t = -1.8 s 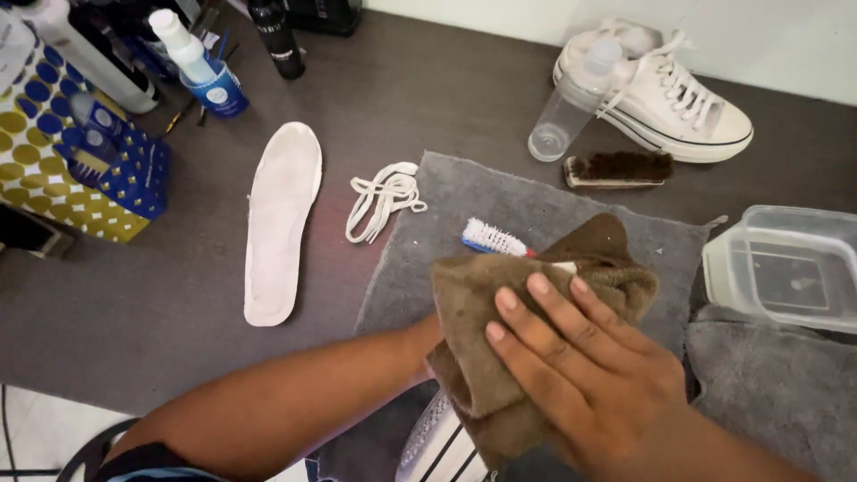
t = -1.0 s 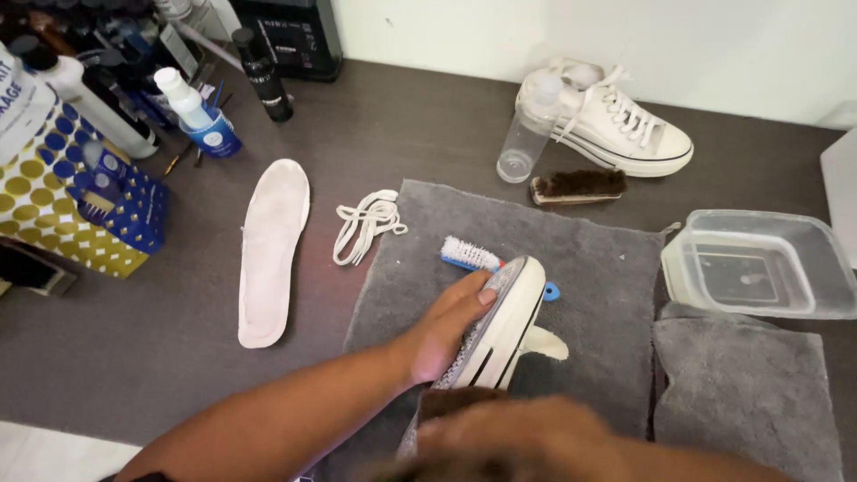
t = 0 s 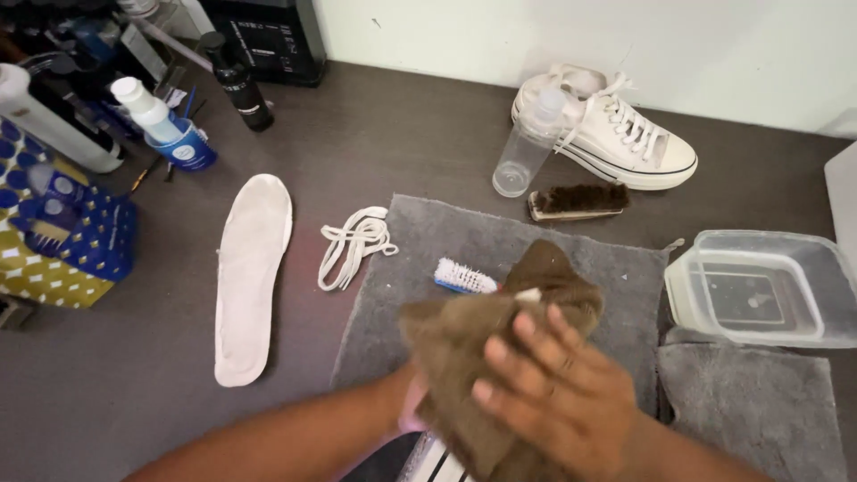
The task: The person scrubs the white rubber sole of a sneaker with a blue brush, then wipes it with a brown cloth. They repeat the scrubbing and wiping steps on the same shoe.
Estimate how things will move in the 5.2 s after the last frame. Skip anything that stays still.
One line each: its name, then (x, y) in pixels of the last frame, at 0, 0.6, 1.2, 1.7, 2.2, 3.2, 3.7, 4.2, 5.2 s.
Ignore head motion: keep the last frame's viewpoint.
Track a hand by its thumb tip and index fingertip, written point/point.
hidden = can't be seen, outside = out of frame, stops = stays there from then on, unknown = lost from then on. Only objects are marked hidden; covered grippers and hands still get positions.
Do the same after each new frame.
white unlaced sneaker: (442, 449) (479, 377) (472, 421) (498, 308) (481, 360) (467, 426) outside (457, 420) outside
brown cloth: (495, 355) (469, 431) (564, 303) (457, 409) (570, 444) (496, 320) (478, 410) (482, 424) (507, 424)
left hand: (698, 393)/(679, 366) (477, 325)/(501, 332) (493, 320)/(509, 312) (487, 309)/(498, 310) (491, 315)/(497, 331) (486, 310)/(520, 323) (505, 310)/(545, 321) (506, 335)/(522, 325) (514, 350)/(526, 336)
right hand: (511, 436)/(485, 383) outside (621, 274)/(572, 299) outside (538, 380)/(599, 389) (541, 385)/(491, 341) (491, 474)/(471, 391) outside/(502, 467) (535, 457)/(539, 421)

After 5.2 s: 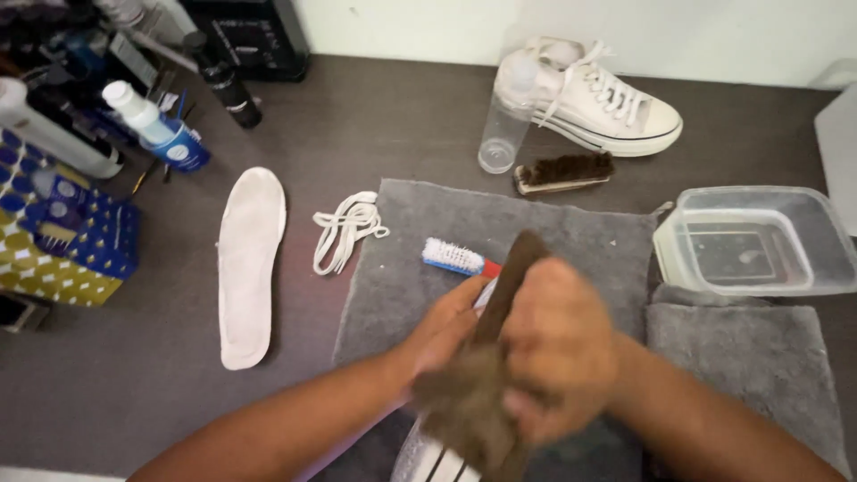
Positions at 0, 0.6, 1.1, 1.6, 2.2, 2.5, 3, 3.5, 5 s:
white unlaced sneaker: (439, 449) (460, 394) (470, 389) (471, 387) (452, 390) (468, 367) (464, 367) (462, 364) (462, 361)
brown cloth: (482, 375) (515, 280) (525, 270) (527, 271) (602, 297) (623, 249) (624, 197) (560, 260) (547, 212)
left hand: (497, 314)/(511, 302) (482, 286)/(514, 294) (493, 317)/(523, 296) (487, 316)/(510, 307) (475, 299)/(502, 293) (471, 298)/(506, 290) (466, 297)/(502, 293) (464, 296)/(496, 294) (465, 290)/(494, 295)
right hand: (507, 401)/(515, 372) (545, 288)/(555, 284) (554, 280)/(559, 272) (553, 276)/(565, 268) (702, 250)/(715, 254) (678, 204)/(714, 208) (671, 200)/(706, 194) (576, 280)/(581, 228) (519, 288)/(530, 283)

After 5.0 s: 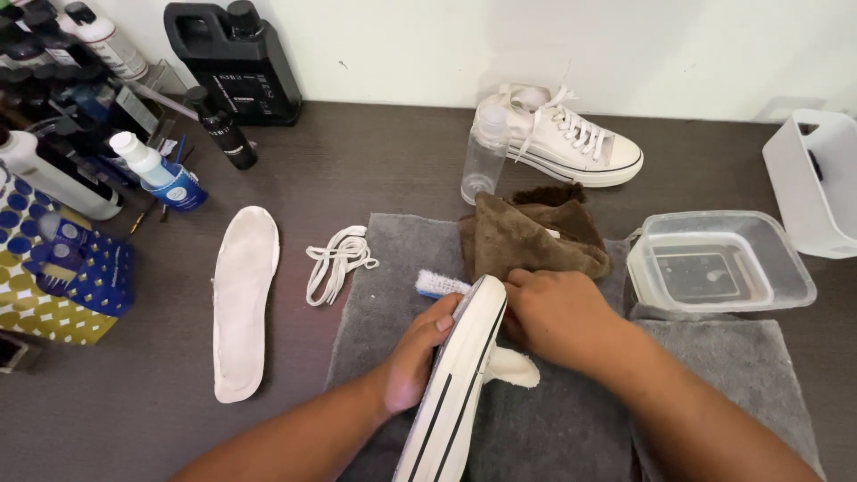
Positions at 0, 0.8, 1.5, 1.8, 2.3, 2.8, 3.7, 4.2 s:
white unlaced sneaker: (454, 386) (455, 391) (457, 394) (462, 385) (462, 371) (463, 364) stops
blue and red scrub brush: (465, 292) (604, 297) (604, 318) (581, 242) (760, 260) (729, 263) stops
right hand: (506, 314)/(516, 308) (616, 326)/(621, 338) (632, 324)/(601, 290) (618, 252)/(600, 227) (757, 283)/(765, 272) (728, 288)/(730, 277) (730, 290)/(717, 277) (730, 288)/(721, 276)

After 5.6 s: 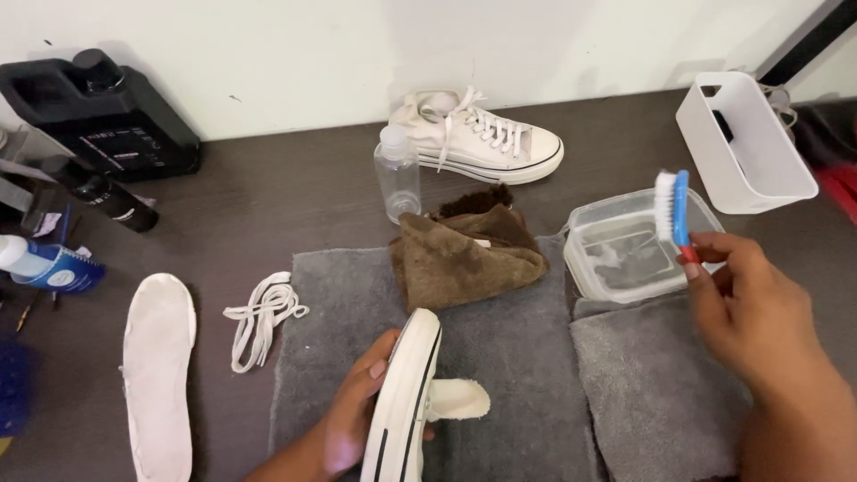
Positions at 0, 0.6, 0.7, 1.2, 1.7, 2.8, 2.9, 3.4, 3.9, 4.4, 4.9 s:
blue and red scrub brush: (683, 241) (701, 239) (698, 237) (698, 234) (698, 239) (681, 241) (683, 240) (691, 240) (686, 247) (684, 246) (673, 250)
left hand: (388, 363)/(424, 362) (398, 361)/(429, 351) stops
right hand: (692, 274)/(703, 244) (698, 263)/(711, 229) (698, 260)/(704, 228) (695, 259)/(707, 219) (698, 262)/(717, 221) (686, 271)/(722, 205) (688, 271)/(718, 205) (688, 268)/(710, 213) (679, 277)/(733, 207) (677, 276)/(744, 198) (668, 284)/(695, 210)

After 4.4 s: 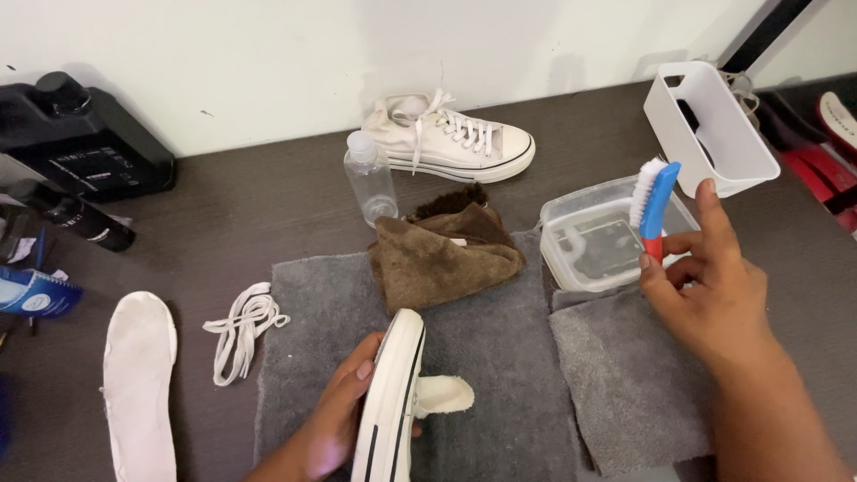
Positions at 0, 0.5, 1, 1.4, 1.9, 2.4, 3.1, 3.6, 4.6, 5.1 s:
blue and red scrub brush: (652, 234) (643, 239) (642, 240) (670, 229) (662, 238) (668, 242) (649, 252) (665, 235) (647, 242) (662, 240)
right hand: (648, 264)/(703, 185) (640, 272)/(661, 199) (640, 269)/(666, 202) (661, 257)/(688, 205) (657, 261)/(664, 226) (674, 258)/(671, 230) (661, 274)/(659, 239) (669, 260)/(721, 199) (677, 268)/(670, 227) (689, 263)/(683, 228)

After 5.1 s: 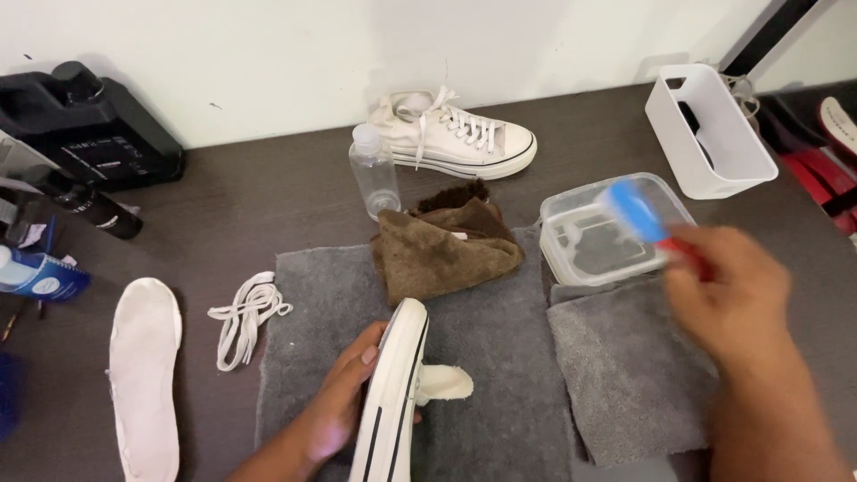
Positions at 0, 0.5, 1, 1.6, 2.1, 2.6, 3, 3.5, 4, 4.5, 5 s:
white unlaced sneaker: (391, 399) (392, 402) (393, 413) (392, 427) (403, 422) (410, 413) (413, 415) (404, 425) (405, 419) (402, 419) (397, 425)
blue and red scrub brush: (660, 238) (664, 241) (658, 254) (461, 321) (443, 355) (465, 291) (468, 289) (445, 367) (459, 300) (446, 338) (428, 401)
left hand: (377, 351)/(413, 342) (377, 350)/(411, 341) (381, 348)/(410, 345) (392, 355)/(424, 356) (413, 361)/(429, 353) (411, 362)/(427, 360) (412, 364)/(430, 358) (416, 368)/(431, 361) (407, 361)/(425, 355) (409, 361)/(428, 352) (411, 359)/(422, 358)
right hand: (687, 261)/(681, 227) (685, 263)/(678, 231) (669, 270)/(663, 238) (442, 295)/(475, 306) (422, 315)/(444, 321) (452, 267)/(467, 282) (453, 263)/(468, 278) (428, 315)/(436, 327) (443, 281)/(456, 294) (438, 297)/(458, 310) (413, 348)/(437, 353)

